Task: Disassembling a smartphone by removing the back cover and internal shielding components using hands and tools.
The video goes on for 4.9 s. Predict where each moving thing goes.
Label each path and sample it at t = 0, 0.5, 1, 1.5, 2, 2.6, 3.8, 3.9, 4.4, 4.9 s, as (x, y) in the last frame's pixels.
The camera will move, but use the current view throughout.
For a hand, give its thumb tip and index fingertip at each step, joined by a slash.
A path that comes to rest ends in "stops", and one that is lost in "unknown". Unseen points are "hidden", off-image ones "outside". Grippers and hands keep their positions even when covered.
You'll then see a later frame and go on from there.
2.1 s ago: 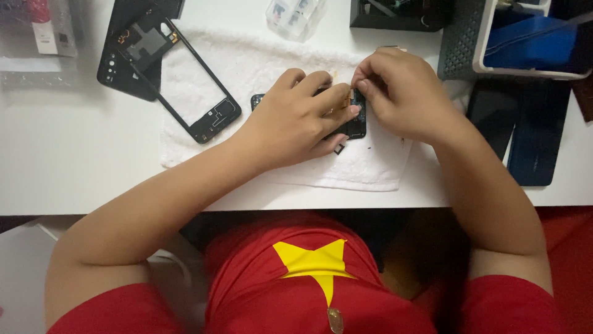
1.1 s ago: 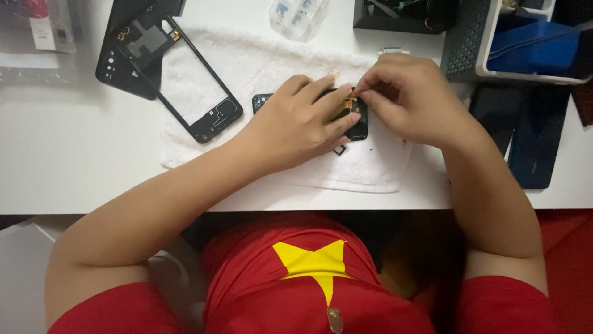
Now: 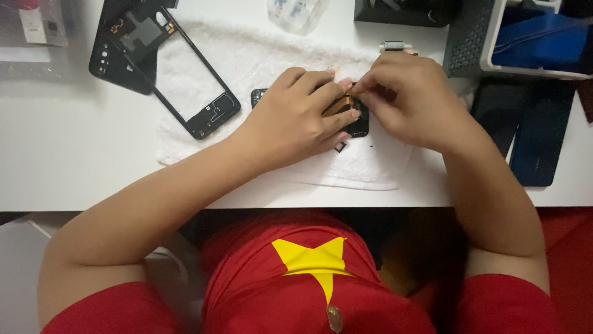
orange flex ribbon cable: (337, 105) (337, 105) (337, 105) (337, 105) (342, 96) (325, 104) (314, 112) (316, 99) (263, 58) (264, 63)
left hand: (345, 129)/(352, 114) (346, 132)/(354, 116) (345, 131)/(353, 116) (352, 136)/(352, 120) (336, 103)/(332, 93) (322, 117)/(302, 99) (303, 123)/(299, 96) (304, 109)/(301, 99) (253, 72)/(246, 66) (245, 71)/(247, 64)
right hand: (360, 94)/(358, 95) (359, 91)/(361, 91) (368, 95)/(368, 99) (365, 98)/(368, 101) (371, 77)/(365, 77) (364, 84)/(359, 81) (337, 108)/(343, 99) (343, 97)/(347, 77) (336, 150)/(331, 46) (337, 152)/(327, 52)

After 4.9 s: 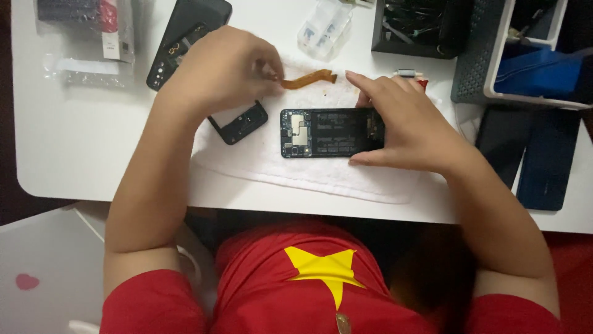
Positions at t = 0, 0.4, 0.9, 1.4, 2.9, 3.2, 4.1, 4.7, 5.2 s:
opened black smartphone body: (334, 133) (334, 132) (337, 126) (335, 124) (338, 122) (338, 122) (344, 124) stops
orange flex ribbon cable: (293, 83) (324, 76) stops
red precision screwdriver: (423, 85) hidden hidden hidden (412, 72) (411, 72) (393, 105) (382, 103) (390, 104)
left hand: (276, 89)/(278, 84) (321, 162)/(318, 105) (323, 163)/(310, 107) (322, 164)/(309, 100) (350, 145)/(359, 94) (349, 145)/(359, 94) (384, 108)/(388, 109) (391, 112)/(382, 97) (375, 111)/(397, 100)
right hand: (352, 165)/(347, 77) (374, 163)/(377, 110) (375, 148)/(380, 103) (384, 117)/(386, 106) (417, 64)/(431, 32) (418, 64)/(431, 32) (405, 101)/(394, 82) (392, 111)/(384, 93) (408, 100)/(394, 81)

